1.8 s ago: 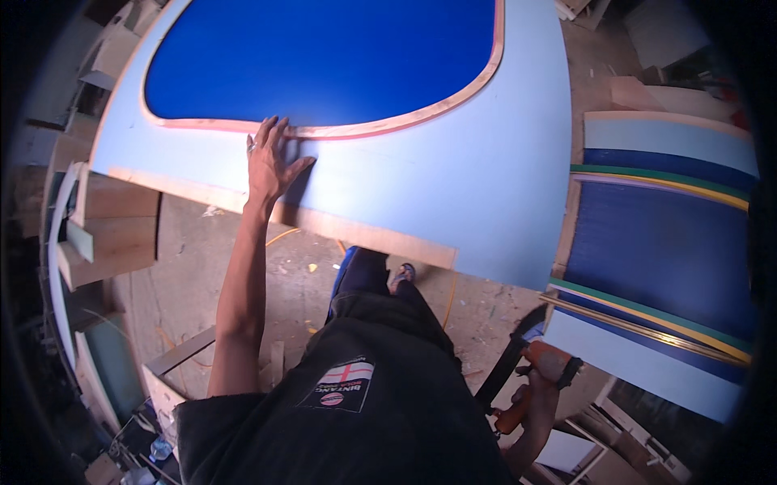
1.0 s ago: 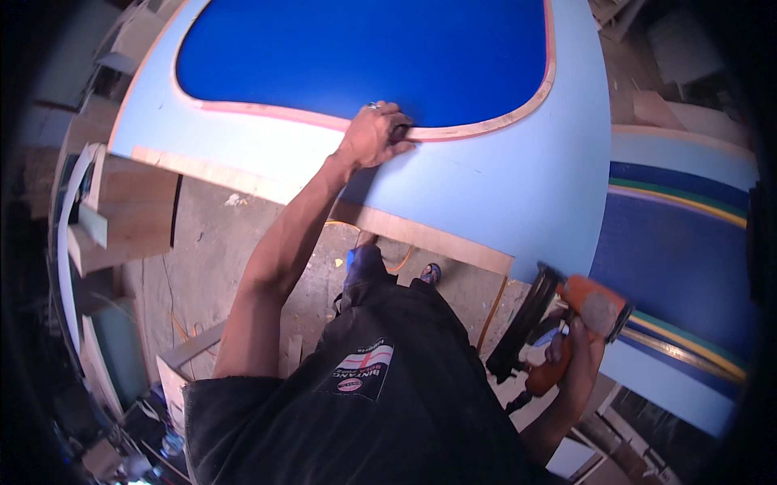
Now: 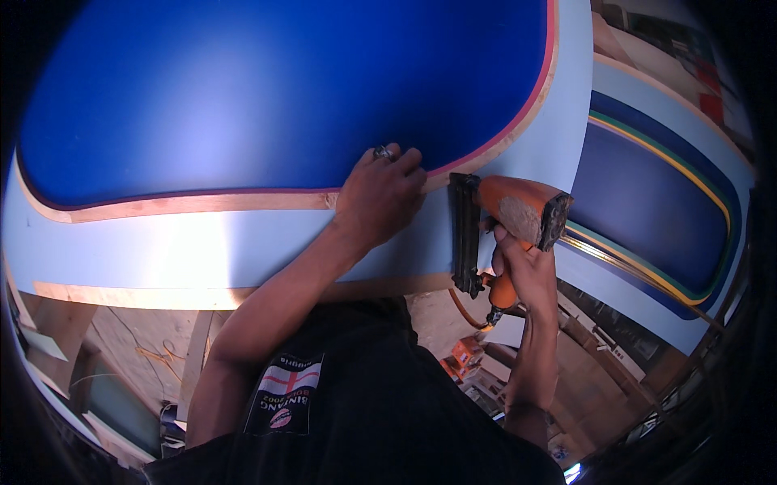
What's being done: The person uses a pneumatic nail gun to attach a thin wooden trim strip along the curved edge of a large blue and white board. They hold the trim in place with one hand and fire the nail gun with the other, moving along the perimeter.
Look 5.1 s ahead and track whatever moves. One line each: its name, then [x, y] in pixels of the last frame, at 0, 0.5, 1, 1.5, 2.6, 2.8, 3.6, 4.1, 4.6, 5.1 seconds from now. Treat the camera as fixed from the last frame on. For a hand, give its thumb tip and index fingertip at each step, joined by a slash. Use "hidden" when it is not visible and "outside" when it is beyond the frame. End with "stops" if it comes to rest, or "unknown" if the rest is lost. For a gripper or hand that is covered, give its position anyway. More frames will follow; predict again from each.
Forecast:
orange pneumatic nail gun: [507, 221] [506, 221] [513, 225] [518, 229] [525, 317] [521, 343] [519, 343] [509, 324] [469, 256] [478, 260]
left hand: [419, 190]/[411, 186] [417, 194]/[410, 187] [428, 195]/[422, 188] [430, 195]/[422, 191] [426, 189]/[422, 179] [427, 178]/[424, 164] [247, 170]/[204, 115] [370, 180]/[369, 162] [363, 200]/[357, 192] [375, 206]/[367, 203]
right hand: [497, 229]/[497, 211] [495, 229]/[495, 213] [500, 237]/[496, 228] [507, 237]/[504, 223] [514, 319]/[510, 309] [514, 345]/[511, 335] [516, 344]/[510, 335] [500, 333]/[492, 318] [459, 256]/[448, 250] [461, 264]/[457, 254]

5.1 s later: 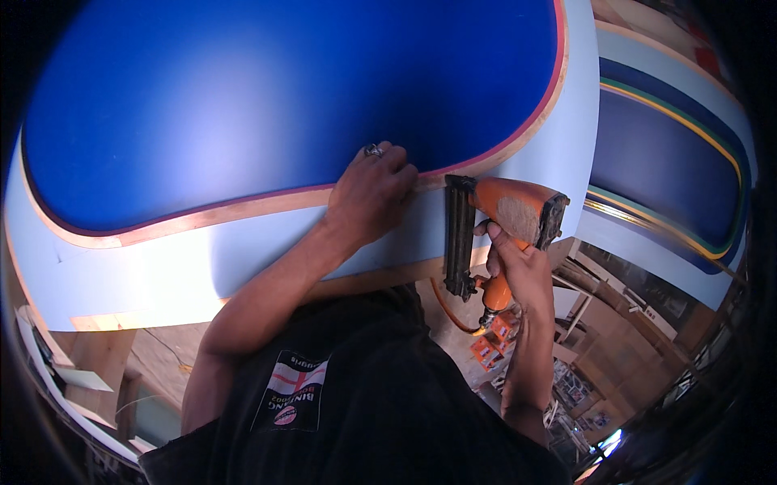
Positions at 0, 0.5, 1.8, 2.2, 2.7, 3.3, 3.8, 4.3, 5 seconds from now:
orange pneumatic nail gun: [503, 221] [504, 225] [510, 321] [513, 323] [496, 302] [454, 235] [453, 233] [458, 239] [460, 250]
left hand: [409, 188]/[403, 186] [413, 191]/[406, 186] [392, 156]/[393, 128] [263, 182]/[232, 145] [360, 177]/[359, 155] [363, 185]/[359, 181] [367, 193]/[360, 186] [369, 199]/[362, 188] [374, 200]/[368, 191]
right hand: [489, 226]/[485, 219] [490, 230]/[488, 222] [509, 322]/[506, 313] [509, 327]/[503, 317] [493, 313]/[476, 307] [436, 243]/[432, 233] [436, 245]/[436, 233] [436, 250]/[437, 241] [437, 261]/[439, 252]

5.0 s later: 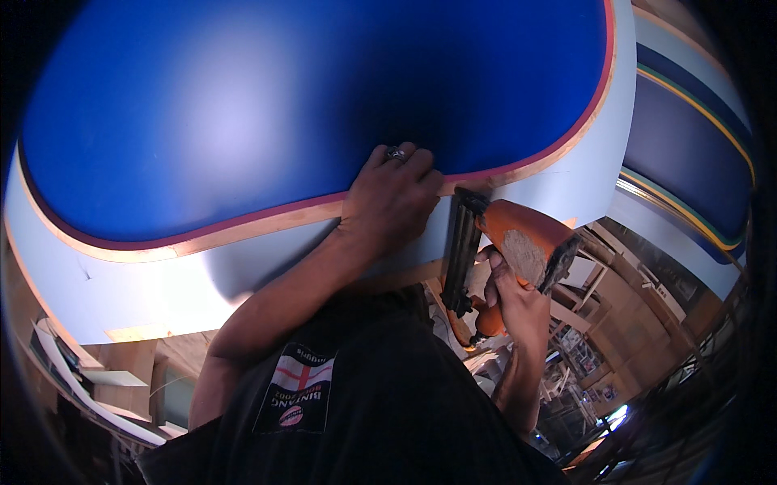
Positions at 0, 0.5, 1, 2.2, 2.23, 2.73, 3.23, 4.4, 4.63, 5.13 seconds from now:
orange pneumatic nail gun: [512, 247] [524, 291] [523, 305] [489, 342] [488, 343] [483, 345] [485, 349] [480, 344] [481, 339] [404, 333]
left hand: [432, 195]/[427, 188] [431, 184]/[425, 178] [420, 231]/[440, 216] [214, 200]/[207, 187] [214, 199]/[206, 187] [224, 191]/[207, 184] [222, 193]/[210, 182] [221, 200]/[229, 189] [221, 206]/[235, 191] [235, 222]/[238, 206]
right hand: [493, 258]/[492, 247] [516, 294]/[505, 292] [516, 309]/[512, 302] [487, 346]/[485, 329] [485, 346]/[484, 329] [476, 347]/[480, 329] [480, 349]/[481, 333] [477, 348]/[481, 327] [473, 342]/[470, 325] [374, 352]/[389, 329]

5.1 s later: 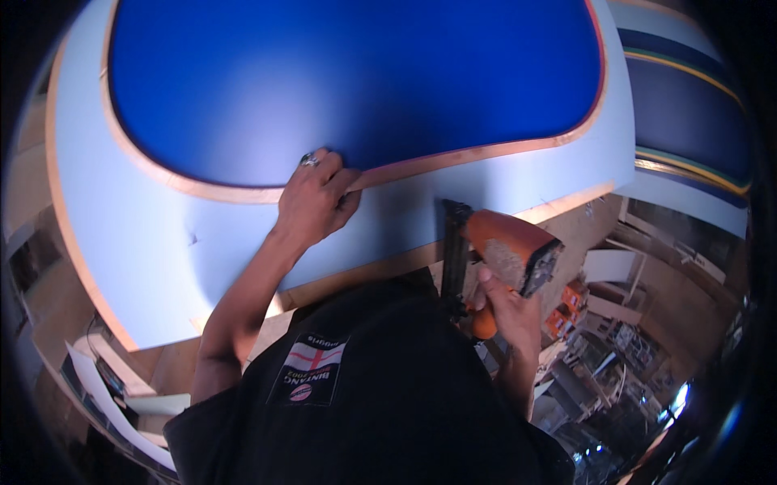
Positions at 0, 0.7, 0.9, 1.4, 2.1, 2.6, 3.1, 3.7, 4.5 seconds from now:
orange pneumatic nail gun: [498, 252] [530, 214] [534, 203] [539, 193] [537, 199] [537, 205] [530, 204] [491, 227] [474, 220]
right hand: [479, 270]/[484, 257] [518, 224]/[519, 216] [524, 212]/[525, 205] [525, 206]/[525, 199] [519, 215]/[519, 209] [519, 215]/[520, 208] [513, 219]/[514, 211] [472, 242]/[474, 225] [450, 236]/[454, 224]

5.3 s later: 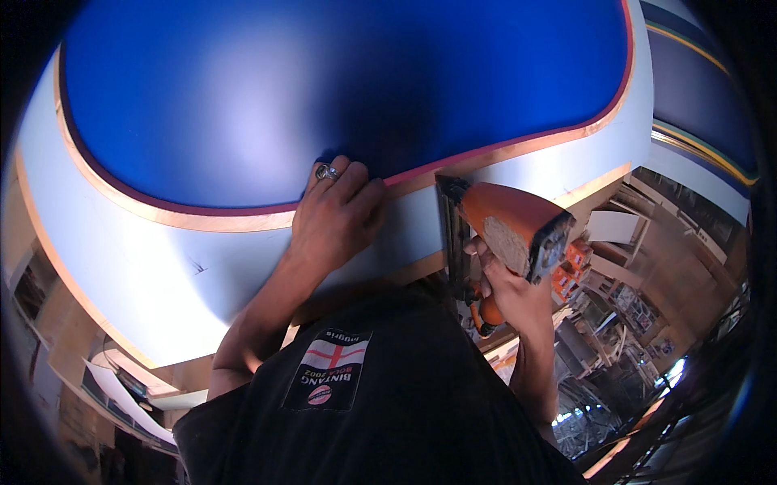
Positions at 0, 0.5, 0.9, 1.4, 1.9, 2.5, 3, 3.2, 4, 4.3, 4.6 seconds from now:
orange pneumatic nail gun: [503, 233] [539, 277] [524, 299] [502, 294] [505, 315] [455, 321] [418, 274] [426, 275] [426, 273] [430, 271] [433, 275]
left hand: [373, 204]/[377, 192] [361, 182]/[361, 168] [253, 275]/[233, 274] [449, 307]/[443, 299] [330, 224]/[316, 200] [348, 194]/[337, 187] [344, 208]/[334, 198] [339, 214]/[330, 202] [325, 224]/[314, 213] stops
right hand: [479, 255]/[480, 236] [525, 285]/[528, 271] [514, 302]/[519, 293] [494, 302]/[492, 296] [502, 320]/[501, 309] [429, 334]/[440, 313] [394, 287]/[404, 265] [400, 287]/[412, 266] [395, 284]/[408, 264] [400, 281]/[409, 266] [402, 286]/[412, 272]

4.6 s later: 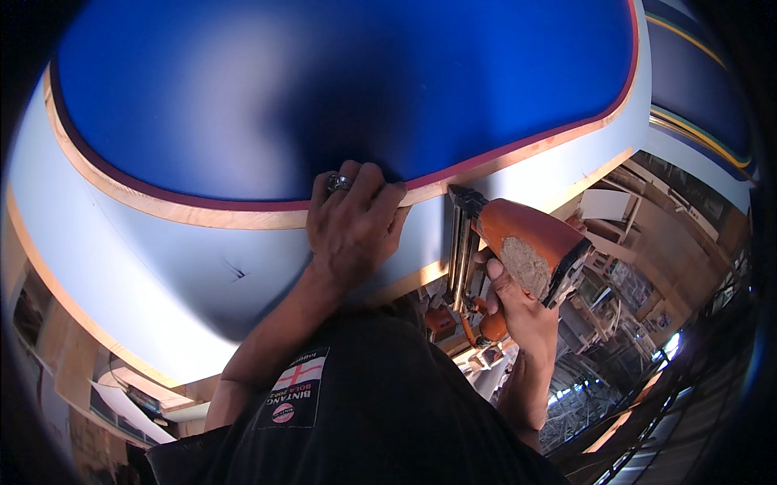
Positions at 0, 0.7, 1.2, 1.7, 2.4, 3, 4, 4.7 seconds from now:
orange pneumatic nail gun: [517, 252] [514, 255] [515, 252] [512, 262] [502, 288] [474, 272] [468, 253] [462, 257]
left hand: [402, 206]/[397, 192] [414, 199]/[410, 186] [416, 198]/[409, 189] [418, 198]/[410, 189] [253, 228]/[234, 182] [335, 200]/[331, 179] [350, 201]/[346, 186] [347, 199]/[340, 185]
right hand: [491, 264]/[493, 251] [488, 270]/[490, 259] [488, 269]/[490, 256] [484, 278]/[488, 255] [471, 303]/[480, 281] [455, 283]/[444, 264] [446, 258]/[436, 257] [432, 267]/[432, 259]

